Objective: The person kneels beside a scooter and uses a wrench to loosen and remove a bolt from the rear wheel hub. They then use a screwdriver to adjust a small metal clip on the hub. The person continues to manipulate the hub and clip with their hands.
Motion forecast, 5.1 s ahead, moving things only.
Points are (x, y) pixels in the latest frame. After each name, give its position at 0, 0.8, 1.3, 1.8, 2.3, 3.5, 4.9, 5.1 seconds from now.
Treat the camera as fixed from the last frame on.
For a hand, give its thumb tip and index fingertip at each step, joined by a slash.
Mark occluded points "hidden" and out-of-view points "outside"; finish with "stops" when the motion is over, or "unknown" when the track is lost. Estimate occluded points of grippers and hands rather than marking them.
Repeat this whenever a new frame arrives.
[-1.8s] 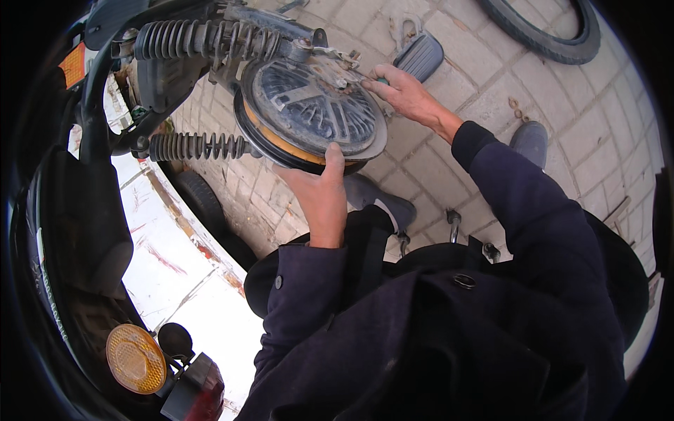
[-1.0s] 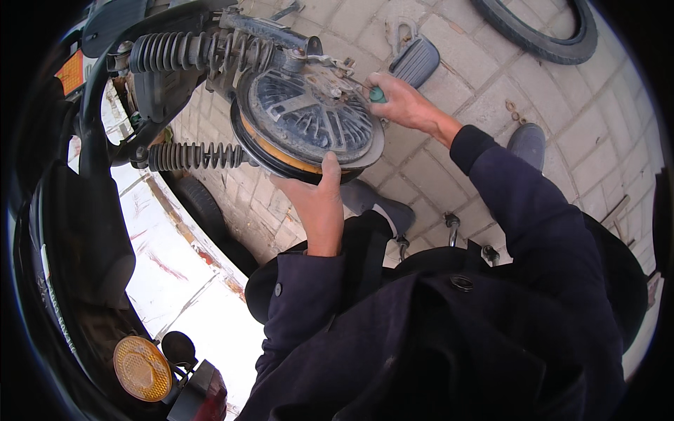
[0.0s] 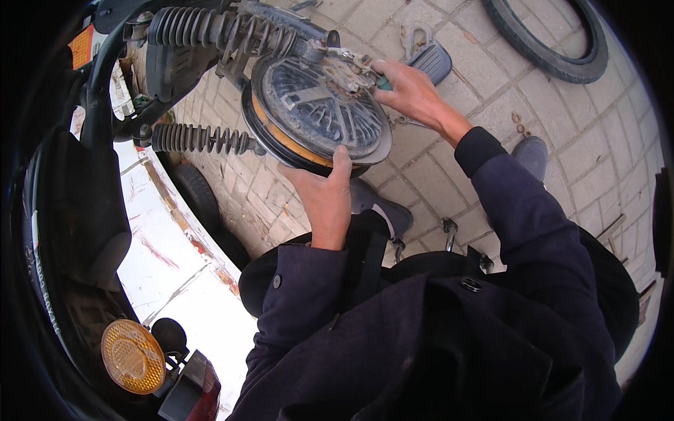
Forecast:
green-handled screwdriver: (375, 78) (380, 85) (399, 161) stops
right hand: (379, 92)/(378, 77) (378, 86)/(386, 79) (411, 97)/(419, 81) (358, 70)/(363, 60) (359, 70)/(365, 64) (352, 64)/(370, 63) (360, 61)/(363, 52) (358, 67)/(363, 55)

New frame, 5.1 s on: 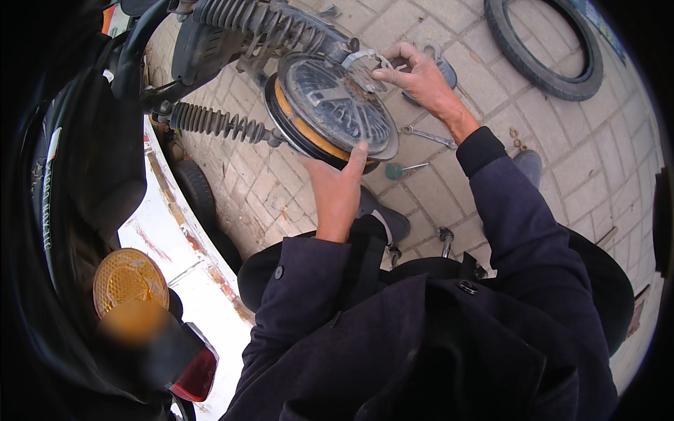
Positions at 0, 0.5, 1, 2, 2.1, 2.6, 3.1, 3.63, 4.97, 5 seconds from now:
right hand: (375, 75)/(380, 65) (369, 79)/(375, 60) (373, 75)/(379, 61) (374, 77)/(377, 59) (374, 77)/(378, 58) (374, 76)/(379, 60) (375, 78)/(383, 60) (390, 66)/(396, 58) (377, 75)/(376, 57) (377, 74)/(377, 57)

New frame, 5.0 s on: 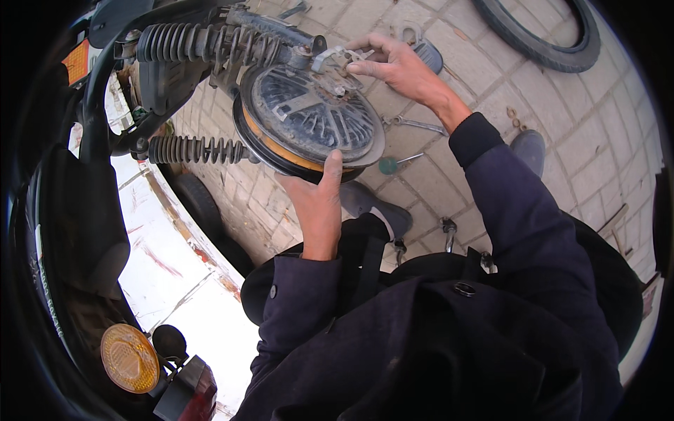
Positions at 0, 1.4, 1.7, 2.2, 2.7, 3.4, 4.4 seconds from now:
bent silver metal clip bracket: (335, 53) (324, 27) (334, 24) (321, 24) (340, 31) (350, 86) (347, 69)
left hand: (337, 153)/(289, 142) (333, 156)/(289, 146) (333, 156)/(288, 146) (333, 155)/(286, 145) (334, 154)/(287, 144) (343, 134)/(293, 138) (321, 145)/(259, 147)
right hand: (349, 70)/(348, 50) (331, 43)/(344, 44) (344, 46)/(349, 42) (334, 47)/(344, 41) (350, 50)/(354, 34) (359, 85)/(347, 63) (360, 73)/(365, 75)

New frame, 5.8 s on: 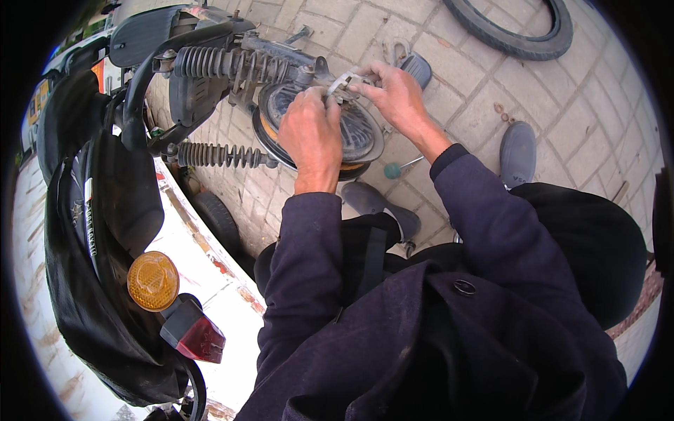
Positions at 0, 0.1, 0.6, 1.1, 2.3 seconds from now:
bent silver metal clip bracket: (343, 79) (342, 76) (339, 75) (335, 75) (359, 90)
right hand: (357, 88)/(363, 73) (356, 86)/(359, 72) (351, 83)/(354, 74) (347, 79)/(353, 72) (363, 66)/(344, 57)

